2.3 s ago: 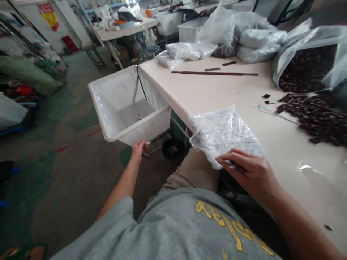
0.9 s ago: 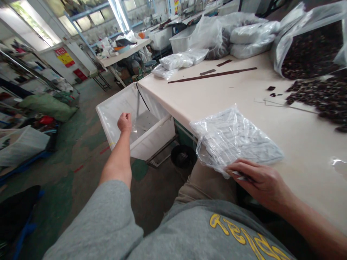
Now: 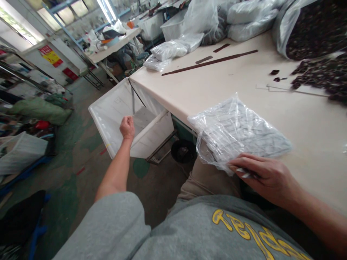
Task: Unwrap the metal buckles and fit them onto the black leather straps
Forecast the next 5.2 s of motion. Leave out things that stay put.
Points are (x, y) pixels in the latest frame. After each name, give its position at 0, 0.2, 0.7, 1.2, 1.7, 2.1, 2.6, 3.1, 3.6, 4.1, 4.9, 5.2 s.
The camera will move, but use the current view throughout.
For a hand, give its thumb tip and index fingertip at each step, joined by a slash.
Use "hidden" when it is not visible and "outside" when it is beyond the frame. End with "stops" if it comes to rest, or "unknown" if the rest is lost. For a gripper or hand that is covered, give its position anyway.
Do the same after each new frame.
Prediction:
clear plastic bag of white-wrapped buckles: (236, 134) (238, 135) (240, 135) (239, 135) (233, 131) (236, 128) (241, 130) (237, 132) (235, 134) (234, 133) (234, 133) (230, 139)
small metal thread snips: (245, 172) (244, 173) (245, 183) (228, 190) (230, 135) (216, 136) (222, 137) (213, 155) (212, 154) (216, 153) (224, 149) (218, 128)
strip of clear tape: (132, 131) (133, 132) (153, 138) (153, 138) (153, 138) (153, 138) (153, 138) (153, 138) hidden hidden hidden hidden
left hand: (129, 118)/(132, 119) (133, 130)/(133, 127) (167, 157)/(169, 150) (199, 137)/(193, 128) (194, 132)/(196, 125) (196, 130)/(196, 123) (198, 128)/(204, 122) (199, 126)/(197, 123) (205, 126)/(200, 127) (193, 118)/(191, 123) (211, 115)/(201, 119) (214, 112)/(203, 116)
right hand: (237, 169)/(229, 169) (237, 168)/(229, 169) (240, 177)/(226, 175) (228, 177)/(214, 179) (210, 140)/(220, 128) (211, 137)/(213, 139) (217, 137)/(220, 143) (218, 152)/(219, 154) (217, 152)/(218, 155) (221, 152)/(220, 156) (223, 149)/(221, 148) (216, 131)/(217, 118)

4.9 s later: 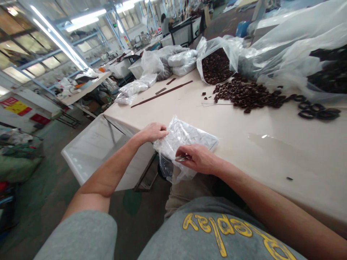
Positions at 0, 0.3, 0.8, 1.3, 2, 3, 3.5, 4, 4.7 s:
clear plastic bag of white-wrapped buckles: (185, 142) (184, 148) (178, 147) (180, 145) (181, 143) (183, 145) (182, 143) (185, 142) (179, 145)
small metal thread snips: (181, 157) (175, 141) (182, 136) (152, 164) (148, 155) (160, 146) (144, 148) (153, 140) (149, 140)
left hand: (167, 133)/(162, 138) (166, 131)/(161, 136) (135, 155)/(136, 155) unknown
right hand: (180, 158)/(179, 157) (174, 145)/(173, 134) (179, 137)/(181, 136) (150, 170)/(155, 159) (147, 158)/(153, 151) (153, 150)/(158, 152) (148, 146)/(149, 145) (151, 141)/(154, 144) (145, 144)/(146, 142)

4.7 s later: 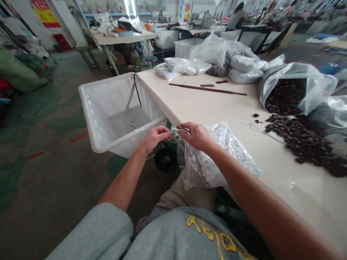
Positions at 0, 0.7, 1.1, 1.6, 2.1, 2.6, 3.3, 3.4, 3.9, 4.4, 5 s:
clear plastic bag of white-wrapped buckles: (217, 154) (210, 156) (211, 155) (215, 152) (215, 151) (216, 151) (216, 152) (216, 152) (216, 152) (213, 155) (210, 155)
small metal thread snips: (183, 130) (173, 130) (174, 129) (170, 163) (179, 164) (179, 166) (183, 164) (186, 161) (197, 161) (209, 157) (205, 153)
left hand: (172, 134)/(170, 136) (171, 136)/(170, 140) (167, 133)/(167, 139) (166, 133)/(165, 138) (164, 132)/(166, 137) (179, 151)/(182, 146) (178, 144)/(178, 149) (176, 142)/(176, 147) (176, 139)/(175, 144) (168, 136)/(170, 136) (162, 147)/(172, 142)
right hand: (178, 131)/(177, 129) (175, 130)/(167, 132) (175, 130)/(177, 132) (175, 155)/(176, 160) (184, 158)/(185, 161) (183, 160)/(185, 161) (188, 156)/(189, 160) (191, 154)/(191, 159) (200, 156)/(201, 161) (211, 155)/(198, 148) (209, 153)/(199, 149)

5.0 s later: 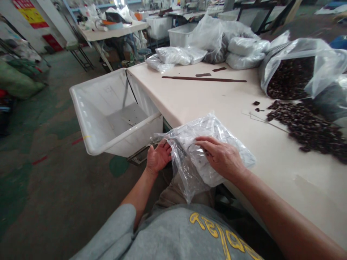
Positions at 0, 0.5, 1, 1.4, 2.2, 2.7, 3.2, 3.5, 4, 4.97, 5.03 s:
clear plastic bag of white-wrapped buckles: (206, 150) (207, 150) (208, 151) (210, 152) (275, 124) (288, 124) (289, 122) (294, 124) (288, 125) (220, 145) (216, 146)
small metal thread snips: (201, 148) (201, 148) (202, 150) (221, 140) (333, 143) outside outside outside outside (233, 177) (222, 174)
strip of clear tape: (156, 138) (161, 141) (165, 142) (170, 114) hidden hidden (256, 76) (257, 73) (246, 81) (166, 92) (164, 94)
left hand: (156, 144)/(167, 139) (178, 142)/(175, 142) (179, 141)/(176, 142) (190, 134)/(186, 134) (260, 92)/(245, 88) (246, 87)/(240, 86) (257, 109)/(243, 103) (252, 104)/(240, 103) (242, 99)/(233, 104) (157, 71)/(154, 74) (157, 76)/(155, 79)
right hand: (205, 148)/(195, 144) (205, 148)/(196, 144) (205, 148)/(196, 145) (217, 138)/(209, 135) (306, 139)/(308, 153) outside outside outside outside (230, 172)/(234, 181) (221, 171)/(224, 179)

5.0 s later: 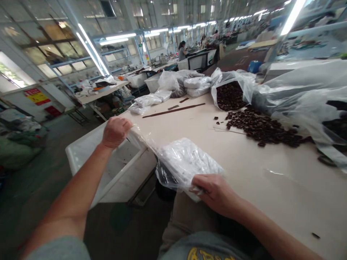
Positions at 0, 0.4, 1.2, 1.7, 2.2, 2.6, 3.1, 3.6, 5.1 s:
clear plastic bag of white-wrapped buckles: (187, 165) (189, 147) (185, 148) stops
small metal thread snips: (198, 189) (180, 159) (181, 144) stops
strip of clear tape: (141, 135) (153, 115) (81, 150) (93, 169) (104, 189) (102, 207) (94, 170) (110, 188) (97, 191)
left hand: (131, 126)/(131, 127) (148, 110)/(147, 112) (82, 151)/(79, 153) (97, 174)/(101, 170) (99, 192)/(104, 183) (98, 208)/(97, 193) (91, 173)/(88, 170) (105, 194)/(104, 184) (95, 195)/(89, 188)
right hand: (196, 187)/(201, 194) (182, 160)/(182, 163) (182, 146)/(179, 145) stops

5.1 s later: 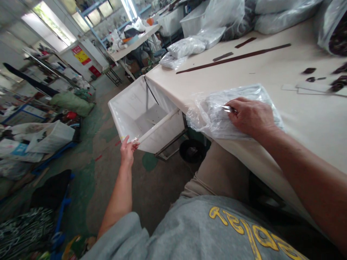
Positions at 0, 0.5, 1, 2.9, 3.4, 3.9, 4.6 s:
clear plastic bag of white-wrapped buckles: (233, 112) (233, 113) (234, 113) (235, 114) (253, 114) (250, 112) (325, 10)
small metal thread snips: (229, 109) (229, 110) (229, 110) (267, 80) (314, 126) (312, 124) hidden
left hand: (133, 144)/(128, 137) (139, 146)/(130, 137) (125, 135)/(114, 131) unknown
right hand: (229, 111)/(226, 108) (229, 111)/(226, 108) (230, 111)/(225, 109) (252, 91)/(264, 96) (300, 131)/(297, 128) (301, 128)/(304, 135) unknown

